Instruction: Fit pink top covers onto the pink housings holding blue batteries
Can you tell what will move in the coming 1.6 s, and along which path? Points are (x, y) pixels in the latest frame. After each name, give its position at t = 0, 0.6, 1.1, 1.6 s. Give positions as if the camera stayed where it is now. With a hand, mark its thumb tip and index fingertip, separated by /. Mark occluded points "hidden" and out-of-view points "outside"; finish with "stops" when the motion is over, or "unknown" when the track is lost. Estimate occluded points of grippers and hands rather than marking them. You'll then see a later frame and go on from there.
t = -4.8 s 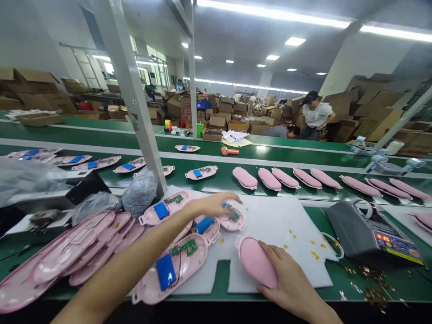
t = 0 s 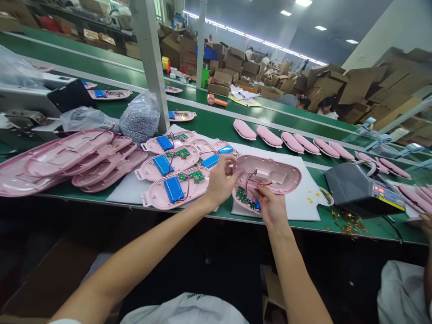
pink top cover: (267, 175) (258, 176) (258, 165) (240, 174)
right hand: (263, 184)/(266, 179) (249, 167)/(249, 169) (270, 158)/(269, 155) (372, 197)/(368, 201)

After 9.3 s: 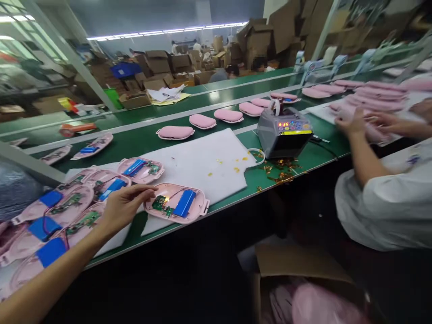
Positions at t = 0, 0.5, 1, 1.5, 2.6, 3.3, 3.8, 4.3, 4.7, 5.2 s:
pink top cover: hidden (212, 182) (190, 189) (191, 187) (187, 192) (179, 189) (172, 185) (167, 186) (174, 192) (181, 191)
pink housing with blue battery: (175, 203) (166, 221) (167, 216) stops
left hand: (158, 191)/(158, 189) (121, 211)/(134, 206) (122, 204)/(130, 202) (120, 207)/(127, 201) (133, 203)/(129, 200) (141, 194)/(140, 186) (144, 187)/(146, 191) (147, 190)/(147, 194) (144, 192)/(152, 188) (140, 198)/(148, 189)
right hand: (330, 270)/(333, 257) (188, 160)/(199, 159) (146, 184)/(137, 181) (153, 183)/(148, 185) (154, 186)/(153, 183) (145, 188)/(147, 185) (195, 148)/(202, 145) (282, 148)/(285, 154) (142, 185)/(148, 190) (152, 184)/(156, 174)

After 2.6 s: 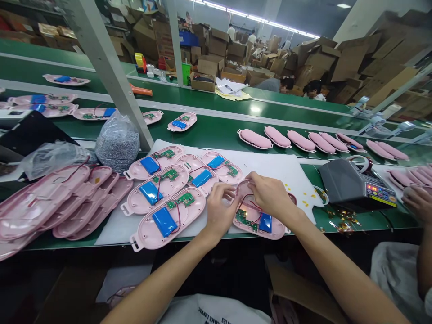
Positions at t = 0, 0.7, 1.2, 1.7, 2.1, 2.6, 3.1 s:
pink top cover: (260, 195) (251, 189) (245, 182) (242, 182) (248, 191) (250, 191) (250, 217)
pink housing with blue battery: (260, 221) (260, 221) (260, 221) (260, 221) (260, 221) (260, 221) (249, 227)
left hand: (241, 195)/(237, 191) (245, 189)/(238, 179) (244, 182)/(234, 183) (245, 185)/(236, 186) (247, 188)/(246, 184) (240, 191)/(244, 185) (234, 226)/(254, 214)
right hand: (254, 185)/(249, 182) (248, 185)/(246, 181) (320, 177)/(317, 172) (366, 197)/(362, 201) (252, 183)/(250, 188) (247, 181)/(251, 174) (258, 231)/(251, 209)

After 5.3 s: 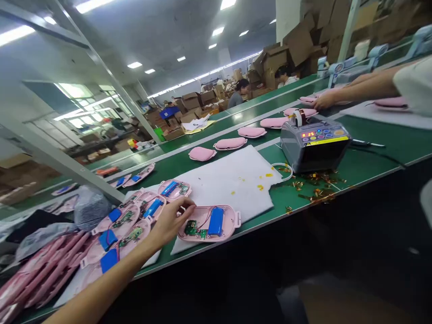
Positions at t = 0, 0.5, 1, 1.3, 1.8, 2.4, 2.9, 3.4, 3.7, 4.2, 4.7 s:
pink top cover: hidden (232, 205) (204, 199) (202, 211) (200, 212) (199, 212) (196, 204) (199, 207) (200, 209) (204, 208) (206, 229)
pink housing with blue battery: (208, 223) (196, 232) (189, 233) (189, 233) (189, 233) (189, 233) (189, 233) (189, 233) (189, 233) (189, 233) (189, 247)
left hand: (195, 205)/(194, 207) (165, 216)/(170, 218) (157, 221)/(162, 226) (169, 223)/(172, 227) (170, 218)/(175, 218) (169, 213)/(166, 213) (174, 207)/(180, 202) unknown

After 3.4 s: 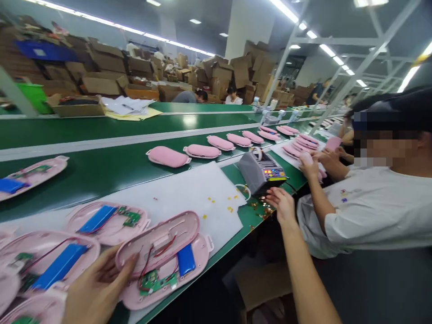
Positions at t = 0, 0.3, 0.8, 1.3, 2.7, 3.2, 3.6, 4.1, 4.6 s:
pink top cover: (171, 242) (173, 244) (174, 239) (184, 268) (150, 162) stops
pink housing with blue battery: (167, 273) (167, 273) (167, 273) (176, 305) hidden hidden hidden hidden hidden
pink top cover: hidden hidden hidden hidden hidden hidden hidden (193, 257) (150, 266)
pink housing with blue battery: (27, 177) (27, 177) (27, 177) (27, 177) hidden (184, 260) (189, 273) (151, 301) (157, 293)
right hand: (276, 188)/(275, 191) (195, 233)/(199, 240) (148, 253)/(158, 245) (169, 279)/(168, 275) unknown

